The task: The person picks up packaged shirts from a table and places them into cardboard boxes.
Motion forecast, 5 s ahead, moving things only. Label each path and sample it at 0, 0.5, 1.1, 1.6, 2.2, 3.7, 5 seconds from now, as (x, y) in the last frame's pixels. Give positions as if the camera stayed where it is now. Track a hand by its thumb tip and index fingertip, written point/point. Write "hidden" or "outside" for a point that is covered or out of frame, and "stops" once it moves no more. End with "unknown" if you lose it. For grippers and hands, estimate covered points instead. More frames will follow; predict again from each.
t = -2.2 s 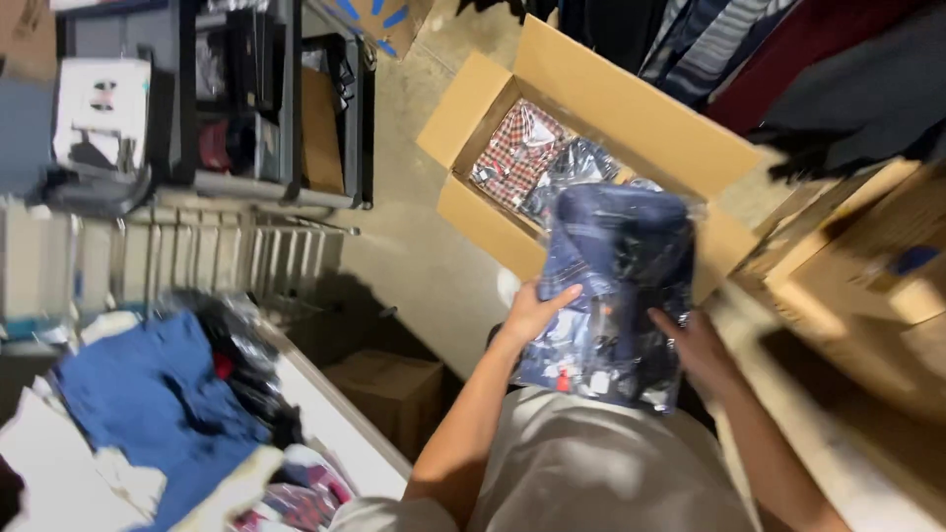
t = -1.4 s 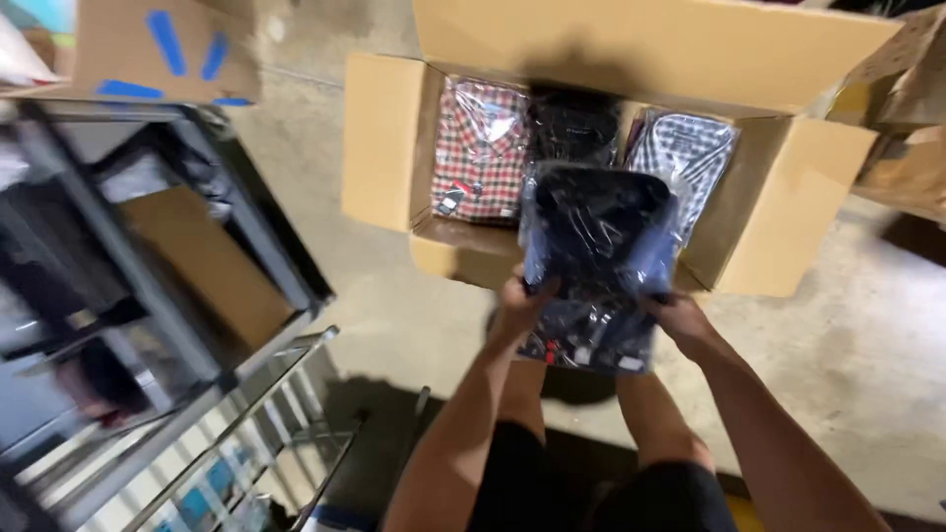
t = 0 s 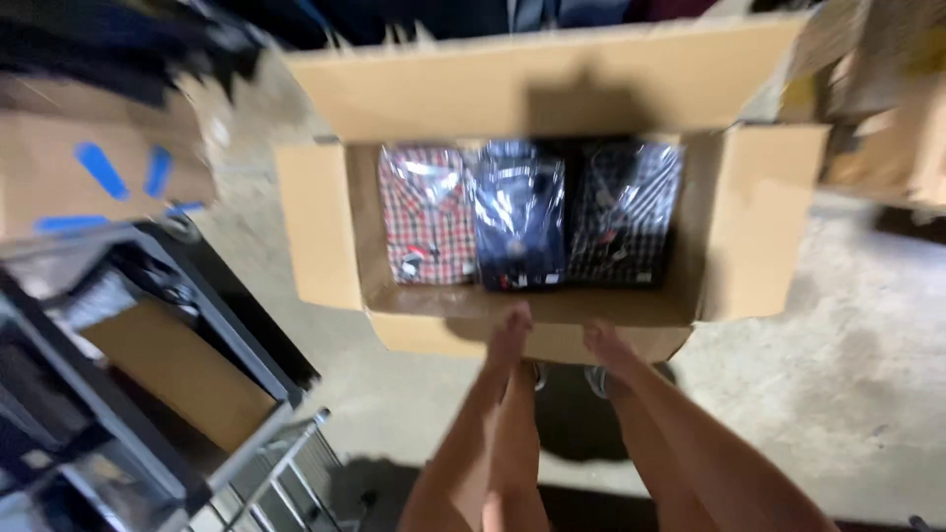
left hand: (526, 313)/(529, 322) (565, 405)/(571, 385) outside outside outside unknown
right hand: (588, 329)/(588, 342) (664, 420)/(656, 402) outside outside outside outside unknown

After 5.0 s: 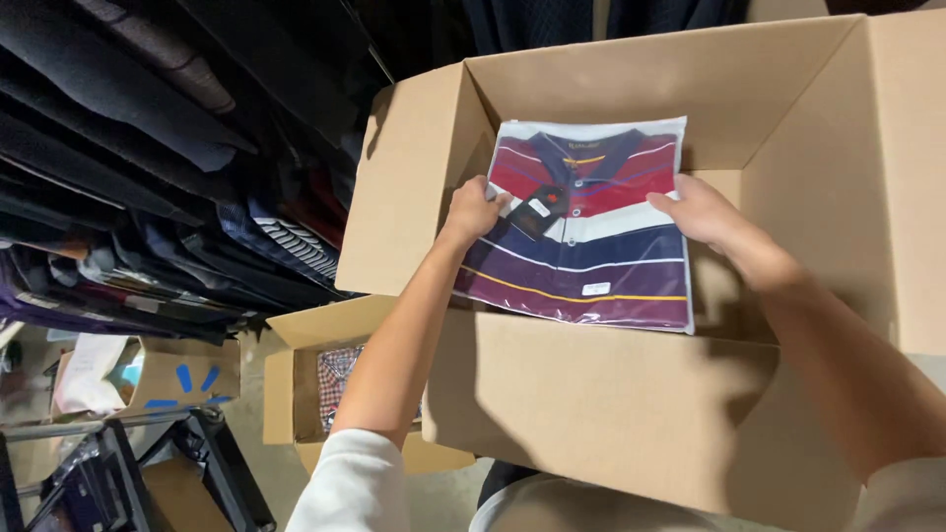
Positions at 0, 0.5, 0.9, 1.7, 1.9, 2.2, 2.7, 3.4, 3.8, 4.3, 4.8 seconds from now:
maroon, navy and white striped polo in plastic bag: (584, 225) (565, 228) (567, 232) (601, 243) (601, 243) hidden hidden hidden hidden hidden hidden
left hand: (510, 196)/(492, 191) (512, 221)/(508, 214) (529, 235)/(519, 246) (881, 415)/(865, 438) outside outside outside outside outside outside unknown
right hand: (646, 193)/(666, 191) (619, 234)/(629, 232) (627, 257)/(640, 256) (826, 519)/outside outside outside outside outside outside outside outside

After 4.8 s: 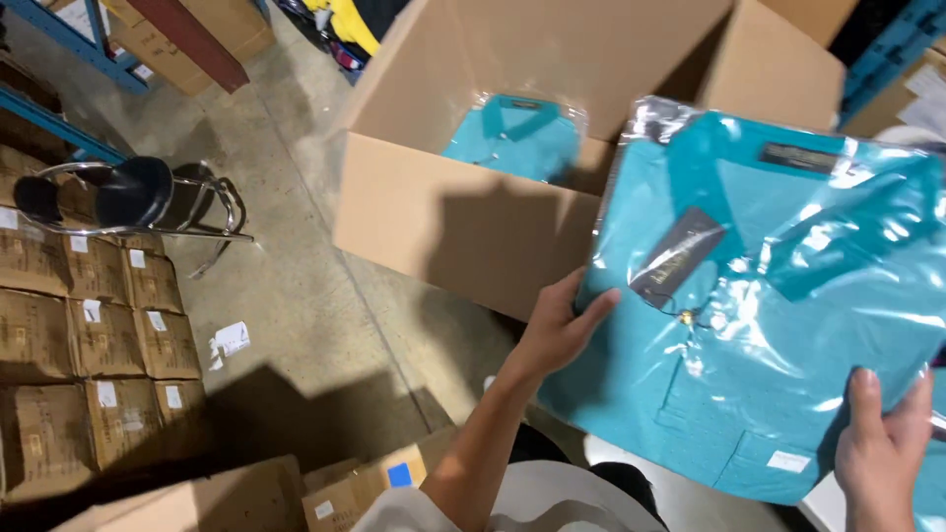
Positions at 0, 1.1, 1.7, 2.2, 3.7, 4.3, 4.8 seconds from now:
teal polo in plastic bag: (754, 303) (510, 114) (512, 165) (510, 160) (528, 139) stops
maroon, navy and white striped polo in plastic bag: (872, 312) (872, 312) (872, 312) (872, 312) (872, 312) (848, 329) outside
left hand: (615, 295)/(612, 297) (455, 93)/(439, 95) (482, 161)/(483, 122) (485, 149)/(484, 148) (776, 390)/(788, 386) (800, 290)/(792, 267) outside/(933, 338)
right hand: (870, 373)/(894, 343) (569, 91)/(565, 96) (555, 173)/(573, 184) (554, 162)/(572, 174) (758, 469)/(742, 466) (896, 449)/(875, 449) (885, 414)/(863, 414)

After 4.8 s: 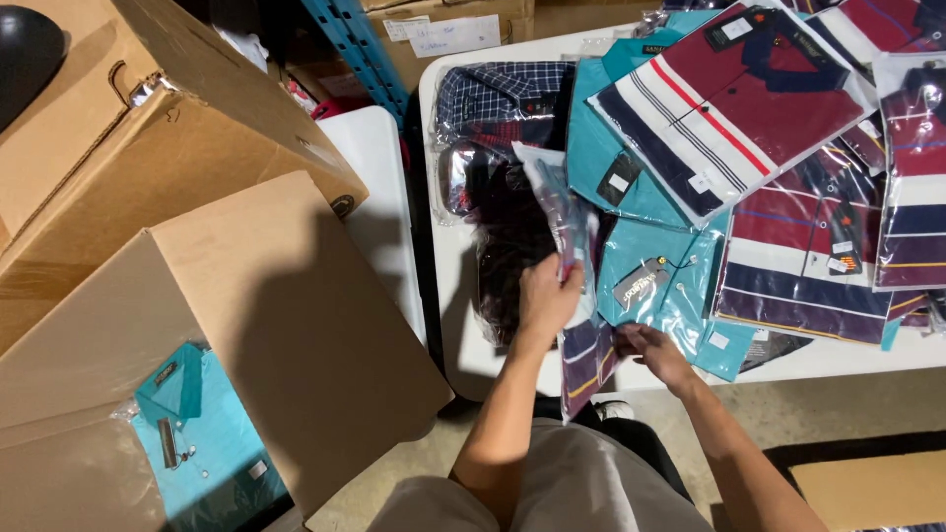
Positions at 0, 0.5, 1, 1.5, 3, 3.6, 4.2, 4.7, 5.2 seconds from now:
maroon, navy and white striped polo in plastic bag: (572, 281) (715, 273) outside outside outside outside outside hidden hidden
left hand: (590, 268)/(582, 285) (683, 286)/(686, 235) (834, 389)/(814, 386) outside outside outside outside outside outside
right hand: (624, 329)/(618, 329) (751, 286)/(733, 280) outside outside outside outside outside outside outside

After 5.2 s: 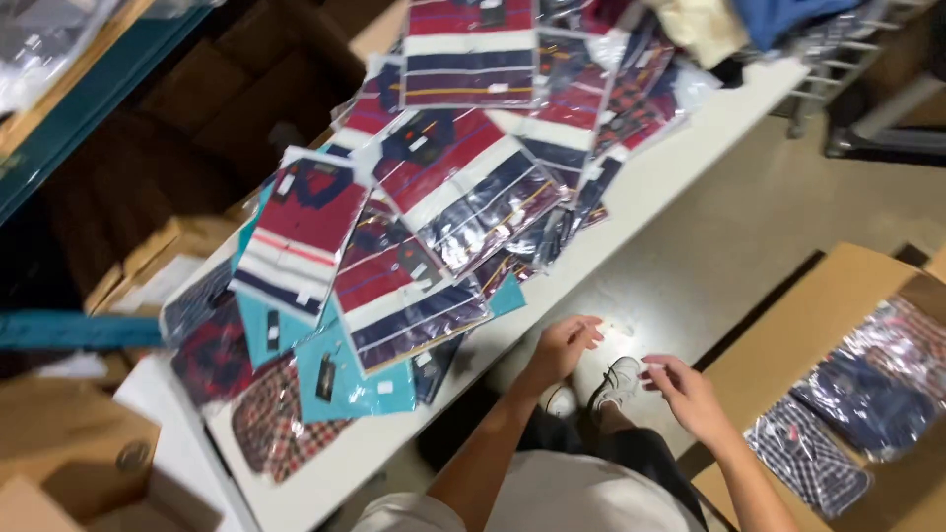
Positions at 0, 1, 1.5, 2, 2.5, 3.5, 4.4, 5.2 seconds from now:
red, black and cream checked shirt in plastic bag: (281, 421) (281, 421) (278, 420) (191, 498) (316, 324) (916, 225) outside outside
left hand: (589, 328)/(601, 324) (346, 413)/(345, 412) (308, 443)/(320, 442) (215, 518)/outside (282, 365)/(263, 375) (901, 189)/(878, 179) outside outside
right hand: (651, 368)/(642, 364) (464, 329)/(464, 330) (465, 336)/(464, 336) (443, 334)/(441, 339) (375, 286)/(379, 282) (934, 285)/(912, 296) outside outside

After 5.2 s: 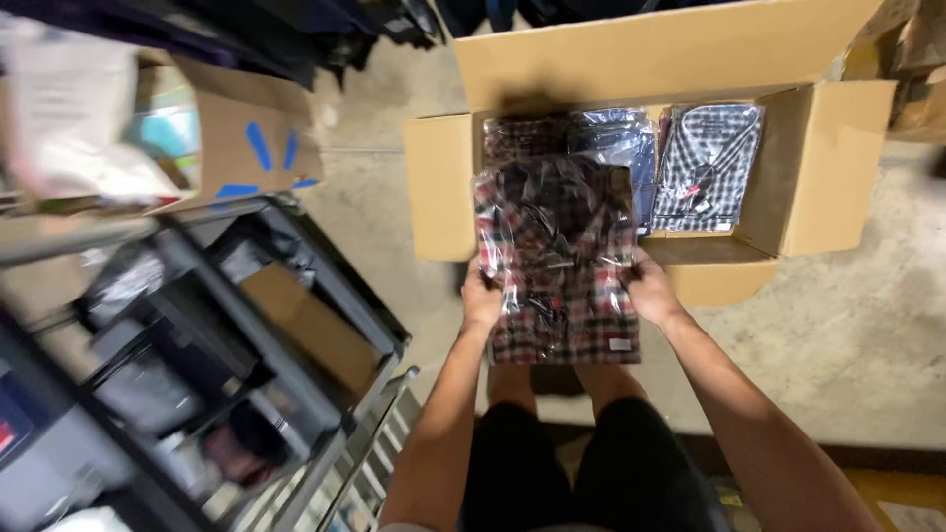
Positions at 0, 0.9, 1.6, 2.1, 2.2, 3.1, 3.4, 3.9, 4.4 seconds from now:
red, black and cream checked shirt in plastic bag: (559, 263) (516, 174) (527, 189) stops
left hand: (503, 271)/(492, 255) (491, 200)/(475, 185) (513, 273)/(521, 272) (667, 392)/(671, 392) (704, 450)/(699, 443) outside outside outside outside
right hand: (611, 272)/(606, 256) (546, 200)/(556, 194) (582, 319)/(581, 309) (679, 501)/(652, 504) outside/(684, 516) outside outside outside outside

